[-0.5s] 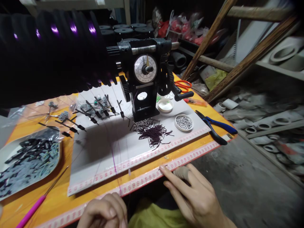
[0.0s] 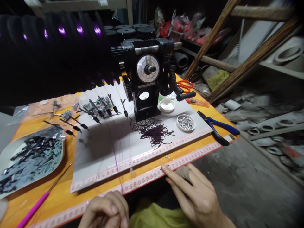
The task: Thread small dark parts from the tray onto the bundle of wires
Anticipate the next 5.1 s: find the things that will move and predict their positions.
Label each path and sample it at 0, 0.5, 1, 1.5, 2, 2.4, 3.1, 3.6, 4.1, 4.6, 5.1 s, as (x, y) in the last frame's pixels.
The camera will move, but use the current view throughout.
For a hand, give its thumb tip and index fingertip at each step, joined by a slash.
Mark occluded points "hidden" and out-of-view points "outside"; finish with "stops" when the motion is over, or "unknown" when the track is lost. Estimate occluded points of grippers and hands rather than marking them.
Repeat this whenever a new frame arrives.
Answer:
small dark sleeve part: hidden (151, 213) outside outside hidden hidden outside outside outside outside hidden
thin purple wire strand: hidden (144, 197) (130, 214) (127, 211) (126, 204) (121, 197) (126, 207) (125, 208) (123, 209) (121, 209) (131, 192)
right hand: (173, 178)/(163, 166) (161, 199)/(159, 206) (146, 221)/outside (155, 224)/outside outside outside (142, 221)/(139, 213) (137, 227)/(135, 199) outside/(135, 202) outside/(136, 203) (144, 222)/(136, 222)

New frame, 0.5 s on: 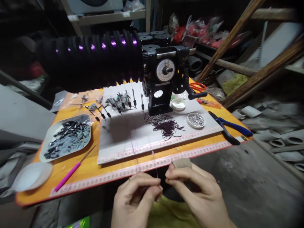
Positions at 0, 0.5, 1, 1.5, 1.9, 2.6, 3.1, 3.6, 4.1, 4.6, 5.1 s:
small dark sleeve part: (162, 184) (153, 198) (150, 193) hidden hidden (150, 190) (150, 193) (149, 195) (150, 196) hidden hidden
thin purple wire strand: (157, 172) (146, 181) (143, 180) (143, 173) (139, 168) (143, 175) (142, 176) (140, 177) (139, 177) (147, 165) (151, 160)
left hand: (161, 185)/(162, 187) (150, 192)/(141, 176) (145, 191)/(145, 196) (149, 191)/(143, 181) (145, 195)/(131, 164) (149, 190)/(148, 196) (149, 194)/(148, 200) (148, 196)/(146, 202) (146, 197)/(148, 204) (154, 196)/(155, 199) unknown
right hand: (170, 177)/(169, 180) (158, 189)/(156, 192) (165, 193)/(156, 189) (156, 190)/(155, 192) (148, 198)/(137, 199) (156, 185)/(153, 181) (152, 188)/(150, 170) (150, 193)/(150, 172) (151, 195)/(151, 173) (158, 184)/(151, 188) (168, 173)/(160, 190)

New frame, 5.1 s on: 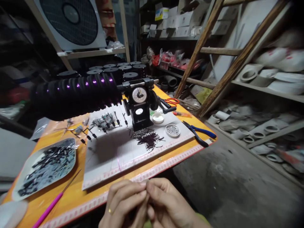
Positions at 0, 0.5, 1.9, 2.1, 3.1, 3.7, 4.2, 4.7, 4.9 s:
lighter with red button: (182, 114) (182, 114) (179, 113) (202, 112) (156, 198) (155, 197) (159, 198) (170, 202) (179, 203)
small dark sleeve part: hidden hidden hidden hidden (148, 203) (146, 203) (145, 205) (149, 212) (149, 212)
thin purple wire strand: (134, 174) (134, 170) (135, 168) (133, 171) (137, 182) (136, 185) (134, 186) (124, 195) (128, 195)
right hand: (147, 184)/(143, 204) (146, 183)/(141, 194) (181, 111)/(179, 111) (196, 122)/(192, 115) (155, 176)/(160, 214) (153, 177)/(158, 213) (157, 176)/(162, 219) (179, 188)/(166, 223) (153, 227)/(149, 205)

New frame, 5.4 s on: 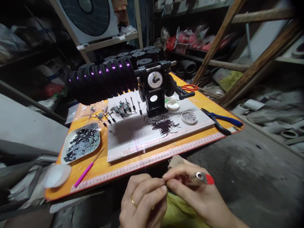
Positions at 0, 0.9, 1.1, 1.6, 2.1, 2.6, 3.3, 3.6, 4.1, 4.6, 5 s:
lighter with red button: (199, 179) (178, 179) (177, 177) (176, 176) (179, 177) (190, 166) (178, 166) (179, 167) (200, 171) (204, 174) (188, 169)
small dark sleeve part: (166, 182) (167, 182) (168, 179) (166, 176) (166, 178) (168, 183) (167, 169) (167, 168) (169, 171) (170, 173) (163, 171)
thin purple wire strand: (145, 166) (144, 166) (146, 163) (149, 159) (149, 160) (150, 160) (150, 156) (150, 157) (151, 159) (151, 158) (148, 158)
left hand: (160, 190)/(167, 192) (162, 193)/(168, 191) (160, 188)/(167, 192) (163, 180)/(164, 188) (162, 181)/(163, 189) (164, 185)/(166, 190) (165, 179)/(165, 181) (164, 179)/(166, 180) (164, 179)/(168, 183) (166, 176)/(166, 184) (159, 176)/(160, 180)
right hand: (165, 180)/(164, 179) (174, 162)/(182, 194) (173, 159)/(180, 193) (171, 159)/(178, 190) (179, 158)/(179, 191) (170, 170)/(170, 174) (170, 169)/(168, 178) (168, 168)/(170, 176) (169, 173)/(167, 167) (170, 170)/(170, 173) (191, 159)/(176, 171)

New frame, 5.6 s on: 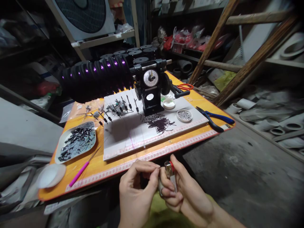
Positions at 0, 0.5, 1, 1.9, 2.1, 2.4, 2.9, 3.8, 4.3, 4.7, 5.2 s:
lighter with red button: (171, 173) (168, 174) (172, 172) (197, 104) stops
small dark sleeve part: (160, 167) (158, 166) (158, 166) (153, 168) (152, 168) (150, 169) (148, 166) hidden hidden (152, 172) (153, 175)
thin purple wire strand: (146, 155) (145, 154) (145, 154) (149, 153) (145, 156) (142, 155) (139, 157) (138, 158) (140, 162) stops
left hand: (156, 170)/(156, 173) (154, 167)/(153, 170) (154, 168)/(153, 171) (156, 167)/(151, 171) (153, 169)/(149, 173) (149, 170)/(149, 172) (145, 170)/(148, 160) (150, 172)/(123, 146) (160, 185)/(131, 145) (160, 184)/(143, 157) (148, 179)/(150, 182)
right hand: (168, 155)/(172, 187) (166, 157)/(170, 187) (174, 153)/(172, 185) (162, 170)/(154, 162) (155, 170)/(152, 169) (156, 165)/(157, 161) (155, 165)/(157, 164) (152, 170)/(154, 168) (151, 179)/(152, 182) (154, 170)/(155, 173) (156, 172)/(158, 173)

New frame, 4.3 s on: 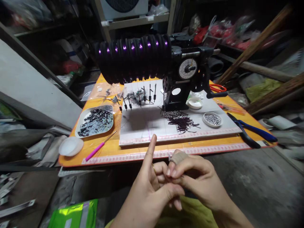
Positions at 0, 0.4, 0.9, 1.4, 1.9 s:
small dark sleeve part: hidden (173, 170) (174, 173) (172, 175) (172, 176)
left hand: (183, 186)/(150, 137) (180, 184)/(164, 152) (166, 175)/(171, 179) (164, 177)/(169, 180) (167, 182)/(169, 184)
right hand: (172, 176)/(174, 181) (175, 168)/(178, 172) (179, 171)/(182, 173) (175, 172)/(177, 164) (173, 172)/(177, 164)

